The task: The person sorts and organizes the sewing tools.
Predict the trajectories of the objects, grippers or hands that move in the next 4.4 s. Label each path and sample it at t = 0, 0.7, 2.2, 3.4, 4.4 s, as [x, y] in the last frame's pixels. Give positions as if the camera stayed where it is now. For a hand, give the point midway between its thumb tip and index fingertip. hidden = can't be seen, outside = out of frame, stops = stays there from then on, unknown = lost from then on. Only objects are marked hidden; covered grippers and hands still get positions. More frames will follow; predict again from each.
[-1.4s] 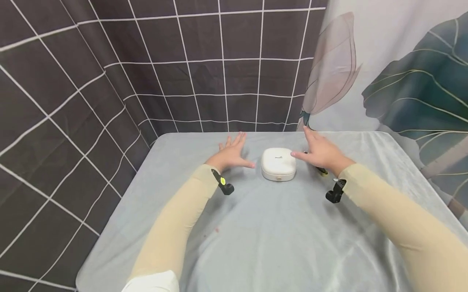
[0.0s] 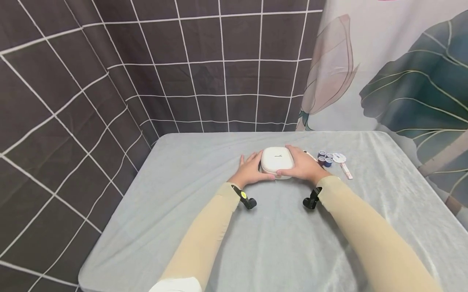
white sewing box lid: [277, 158] [277, 158] [279, 146] [277, 135] [278, 133]
right hand: [285, 158] [285, 158] [288, 136] [298, 119] [306, 125]

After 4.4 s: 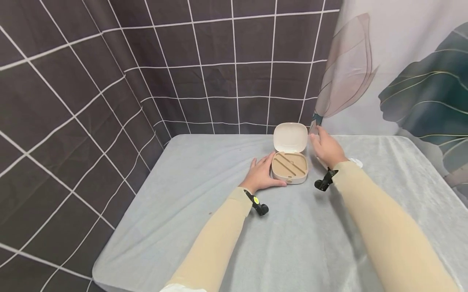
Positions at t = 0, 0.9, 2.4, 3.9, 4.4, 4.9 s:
right hand: [319, 129] [306, 166] stops

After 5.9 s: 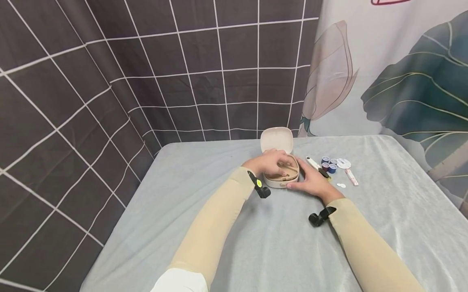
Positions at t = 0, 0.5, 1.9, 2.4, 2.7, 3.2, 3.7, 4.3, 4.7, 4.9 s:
tan divided insert tray: [283, 170] [282, 168] [247, 168] [242, 175] [241, 176] [239, 174] [237, 173] [235, 170] [234, 167] [234, 166]
left hand: [294, 172] [295, 169] [259, 165] [253, 174] [252, 177] [248, 177] [244, 178] [243, 174] [241, 170] [242, 170]

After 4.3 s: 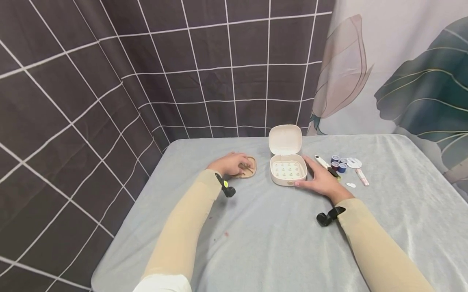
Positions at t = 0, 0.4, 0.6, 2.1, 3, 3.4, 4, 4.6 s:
left hand: [250, 171] [249, 167] [249, 167] [284, 171] stops
right hand: [303, 169] [303, 169] [303, 169] [302, 172] [333, 150] [340, 152] [339, 157] [336, 150]

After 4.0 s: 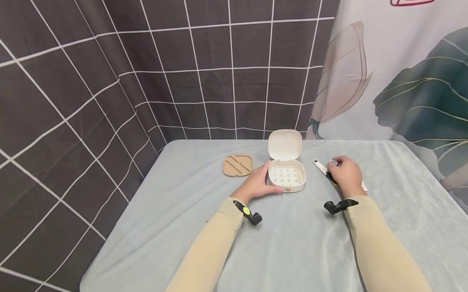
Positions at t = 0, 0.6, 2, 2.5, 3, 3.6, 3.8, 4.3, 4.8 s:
blue thread spool: [334, 163] [331, 158] [286, 160] [278, 164] [275, 166] stops
right hand: [338, 162] [335, 155] [288, 159] [280, 163] [277, 165] [277, 165] [276, 166] [277, 167] [308, 155]

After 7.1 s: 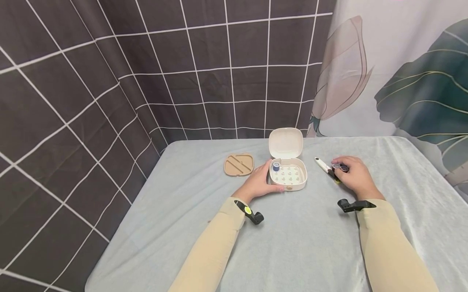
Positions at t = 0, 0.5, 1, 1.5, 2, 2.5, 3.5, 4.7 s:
dark red thread spool: [336, 167] [336, 167] [335, 163] [325, 160] [310, 155] [296, 156] [285, 164] [285, 164]
right hand: [340, 166] [339, 164] [339, 160] [330, 157] [314, 153] [299, 154] [287, 163] [286, 163]

